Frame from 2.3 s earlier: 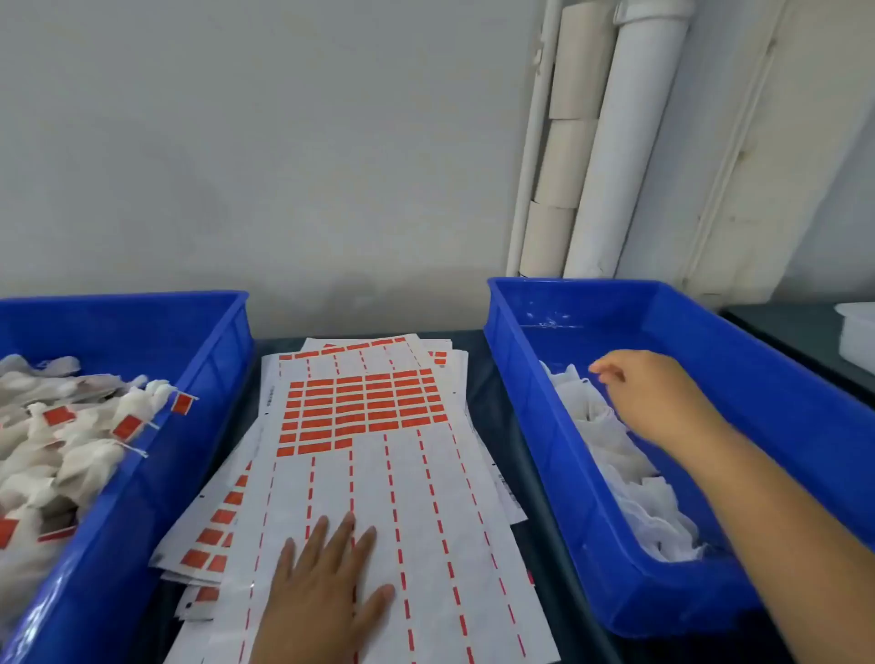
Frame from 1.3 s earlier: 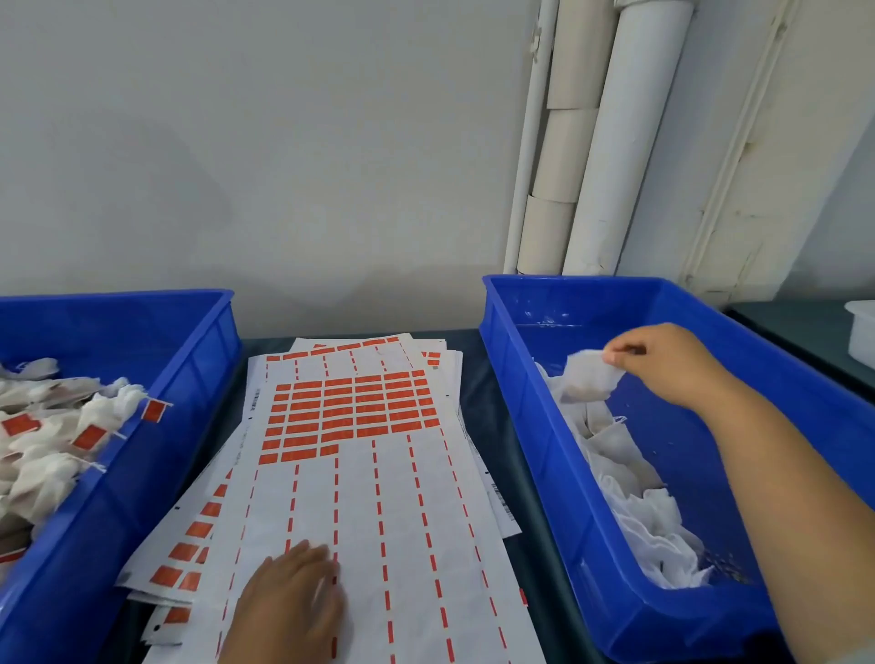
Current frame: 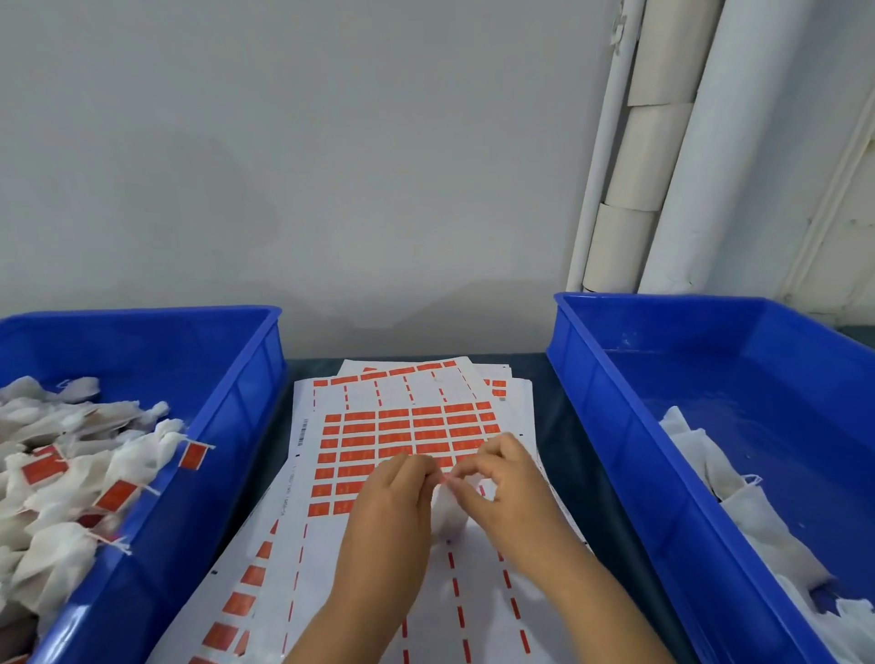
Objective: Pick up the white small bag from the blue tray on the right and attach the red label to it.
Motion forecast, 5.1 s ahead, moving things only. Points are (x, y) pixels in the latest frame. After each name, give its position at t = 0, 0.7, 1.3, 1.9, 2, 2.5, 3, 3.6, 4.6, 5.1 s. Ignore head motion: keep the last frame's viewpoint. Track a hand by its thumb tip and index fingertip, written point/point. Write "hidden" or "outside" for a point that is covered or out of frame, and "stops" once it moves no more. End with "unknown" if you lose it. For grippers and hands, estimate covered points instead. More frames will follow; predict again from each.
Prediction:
small white drawstring bag: (447, 512) (468, 570) (482, 506) (459, 535) (458, 533) (448, 527) (461, 516) (474, 536) (461, 564) (424, 543)
left hand: (440, 474)/(444, 456) (374, 474)/(369, 459) (456, 514)/(469, 501) (431, 494)/(441, 503) (428, 495)/(440, 503) (426, 497)/(439, 505) (457, 514)/(447, 489) (462, 513)/(470, 498) (384, 480)/(381, 462) (391, 447)/(395, 438)
right hand: (437, 477)/(441, 467) (425, 546)/(430, 564) (456, 504)/(447, 478) (434, 537)/(435, 539) (433, 534)/(438, 535) (432, 522)/(429, 505) (452, 496)/(448, 502) (457, 496)/(446, 486) (425, 541)/(420, 505) (421, 475)/(399, 480)

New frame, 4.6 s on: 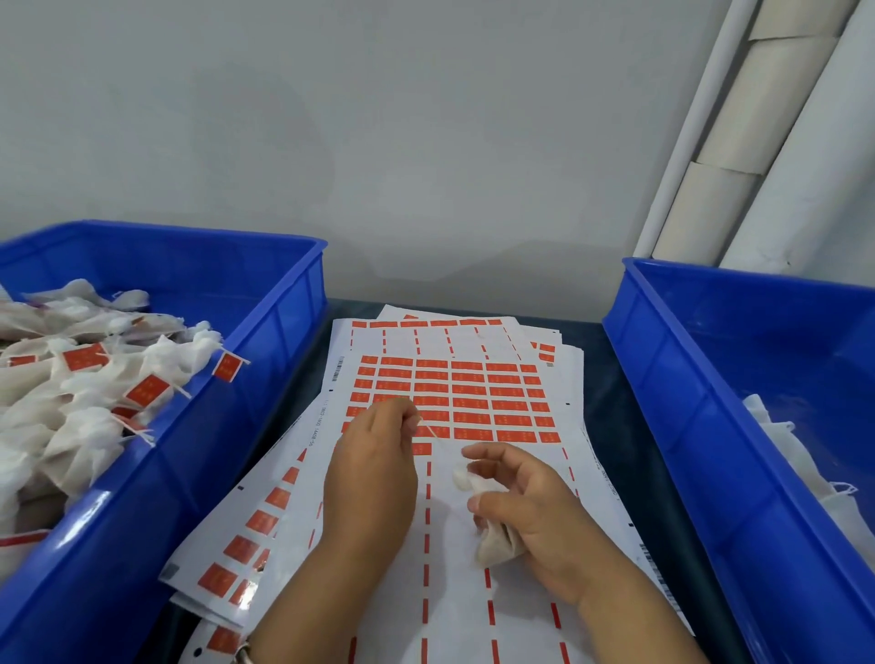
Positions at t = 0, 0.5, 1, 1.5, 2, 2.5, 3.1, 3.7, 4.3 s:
small white drawstring bag: (492, 523) (457, 494) (486, 510) (482, 519) (482, 522) (483, 520) (481, 518) (435, 491) (435, 502)
red sticker label: (421, 449) (421, 449) (421, 449) (421, 449) (426, 452) (423, 451) (423, 448) (392, 395) (441, 428)
left hand: (420, 423)/(418, 404) (432, 388)/(437, 380) (441, 452)/(413, 409) (435, 453)/(423, 428) (435, 450)/(434, 437) (431, 450)/(430, 442) (425, 430)/(421, 429) (373, 379)/(384, 385) (421, 412)/(437, 416)
right hand: (457, 493)/(455, 455) (464, 419)/(439, 422) (470, 421)/(453, 430) (465, 427)/(445, 424) (464, 429)/(446, 429) (464, 430)/(446, 425) (464, 429)/(447, 424) (430, 432)/(425, 436) (454, 426)/(451, 431)

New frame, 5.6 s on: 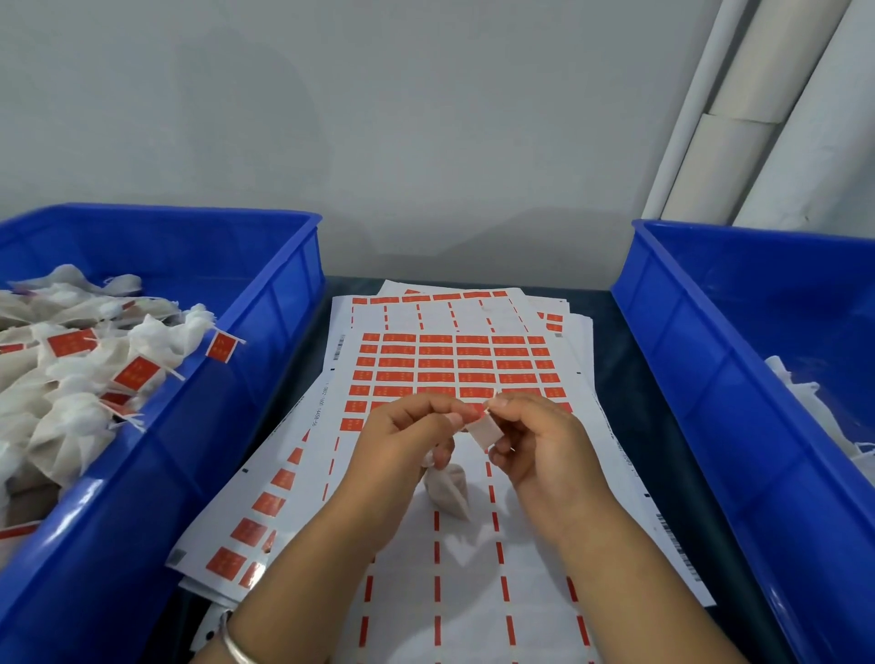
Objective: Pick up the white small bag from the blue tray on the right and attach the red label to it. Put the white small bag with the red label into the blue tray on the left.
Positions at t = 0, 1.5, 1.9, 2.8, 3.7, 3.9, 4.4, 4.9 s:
small white drawstring bag: (447, 490) (440, 489) (443, 481) hidden hidden hidden hidden (65, 330)
red sticker label: (484, 429) (470, 404) (474, 400) (150, 214) hidden hidden hidden (61, 304)
small white drawstring bag: hidden hidden hidden hidden (831, 410) (806, 409) (832, 406) (501, 374)
left hand: (460, 411)/(483, 414) (463, 406)/(468, 398) (470, 410)/(466, 411) (108, 198)/(136, 205) (461, 442)/(463, 430) (441, 434)/(450, 437) (440, 442)/(458, 455) (446, 409)/(427, 390)
right hand: (487, 393)/(474, 394) (463, 408)/(481, 359) (479, 399)/(499, 351) (454, 424)/(453, 389) (867, 359)/(798, 346) (849, 450)/(767, 398) (840, 368)/(844, 387) (535, 308)/(533, 324)

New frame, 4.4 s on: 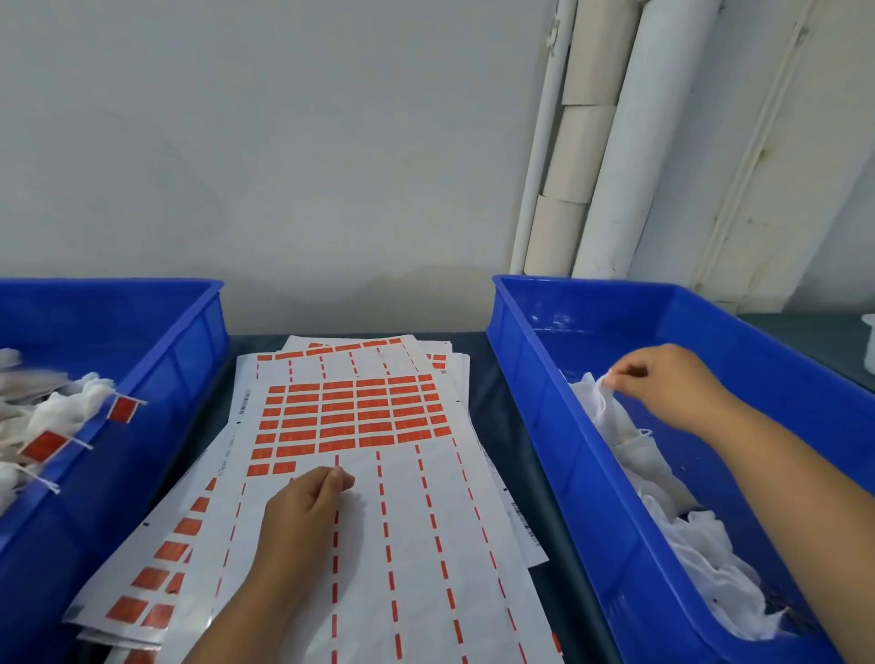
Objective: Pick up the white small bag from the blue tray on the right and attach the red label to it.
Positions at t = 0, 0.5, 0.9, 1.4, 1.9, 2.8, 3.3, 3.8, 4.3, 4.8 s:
small white drawstring bag: (599, 403) (365, 404) (333, 501) (362, 540) (339, 491) (374, 523) (397, 468) (362, 526) (366, 517) (372, 494)
left hand: (334, 470)/(352, 481) (327, 437)/(316, 425) (339, 451)/(337, 433) (378, 467)/(381, 486) (331, 450)/(345, 438) (277, 436)/(283, 438) (376, 483)/(376, 488) (352, 466)/(355, 469) stops
right hand: (602, 377)/(604, 389) (388, 353)/(388, 365) (326, 440)/(312, 445) (415, 423)/(404, 427) (328, 474)/(328, 462) (345, 502)/(344, 521) (384, 439)/(373, 437) (339, 512)/(327, 501) (340, 500)/(356, 468) (338, 488)/(345, 462)

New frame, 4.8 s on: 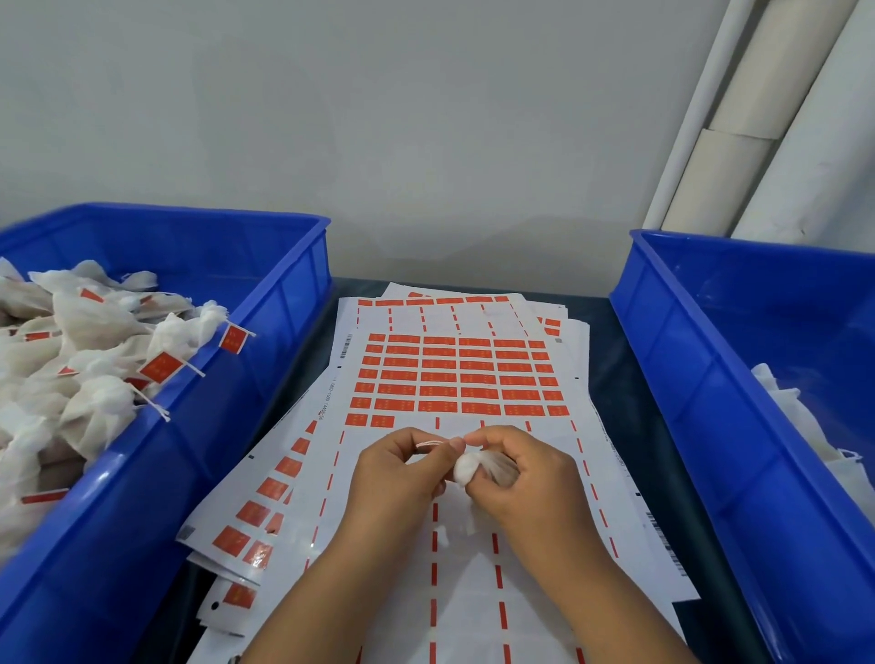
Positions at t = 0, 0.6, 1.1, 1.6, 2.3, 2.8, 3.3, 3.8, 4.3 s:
small white drawstring bag: (481, 472) (487, 486) (506, 494) (507, 496) (513, 493) (493, 504) (422, 441) (453, 487) (451, 492)
left hand: (457, 431)/(460, 443) (460, 429)/(450, 425) (492, 465)/(486, 454) (489, 467)/(487, 445) (499, 476)/(491, 445) (411, 417)/(414, 395) (413, 374)/(419, 357) (401, 419)/(384, 392) (400, 426)/(384, 400)
right hand: (445, 460)/(455, 432) (474, 438)/(470, 450) (478, 437)/(469, 442) (482, 442)/(478, 441) (487, 436)/(479, 439) (456, 469)/(461, 440) (426, 388)/(403, 403) (440, 394)/(424, 395) (438, 402)/(421, 403)

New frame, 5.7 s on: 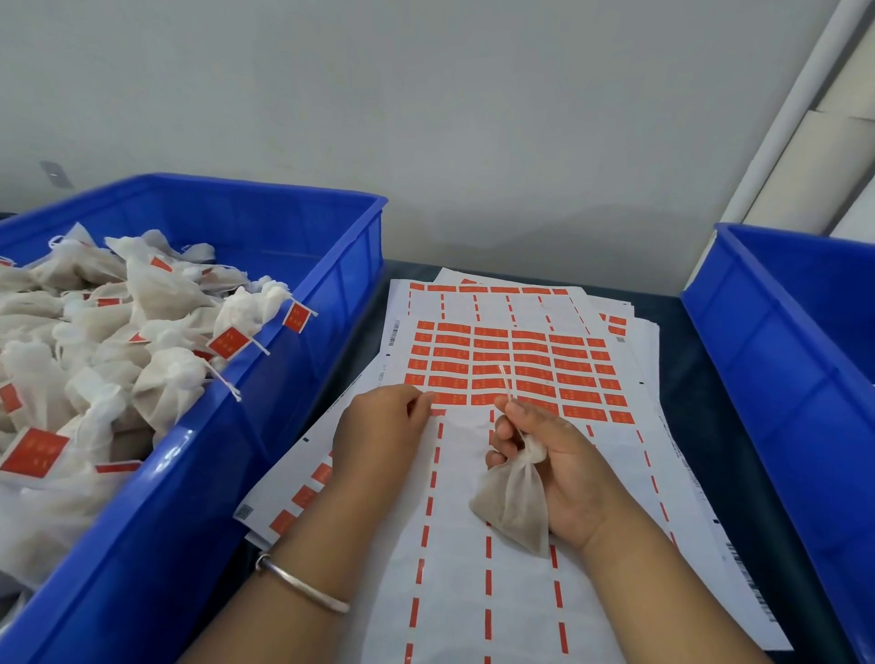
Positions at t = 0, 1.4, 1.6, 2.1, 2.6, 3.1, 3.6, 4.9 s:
small white drawstring bag: (515, 498) (440, 519) (442, 517) (437, 508) (439, 502) (448, 505) (444, 499) (389, 307)
red sticker label: (433, 411) (486, 398) (486, 398) (486, 409) (500, 417) (508, 420) (488, 411) (373, 241)
left hand: (430, 393)/(423, 400) (470, 379)/(493, 398) (467, 379)/(487, 397) (462, 373)/(478, 389) (485, 390)/(496, 395) (513, 429)/(516, 418) (491, 401)/(489, 387) (359, 212)/(380, 216)
right hand: (500, 404)/(483, 400) (499, 397)/(493, 398) (497, 390)/(496, 396) (499, 392)/(502, 398) (510, 387)/(506, 390) (513, 390)/(501, 391) (475, 406)/(513, 358) (516, 421)/(527, 352)

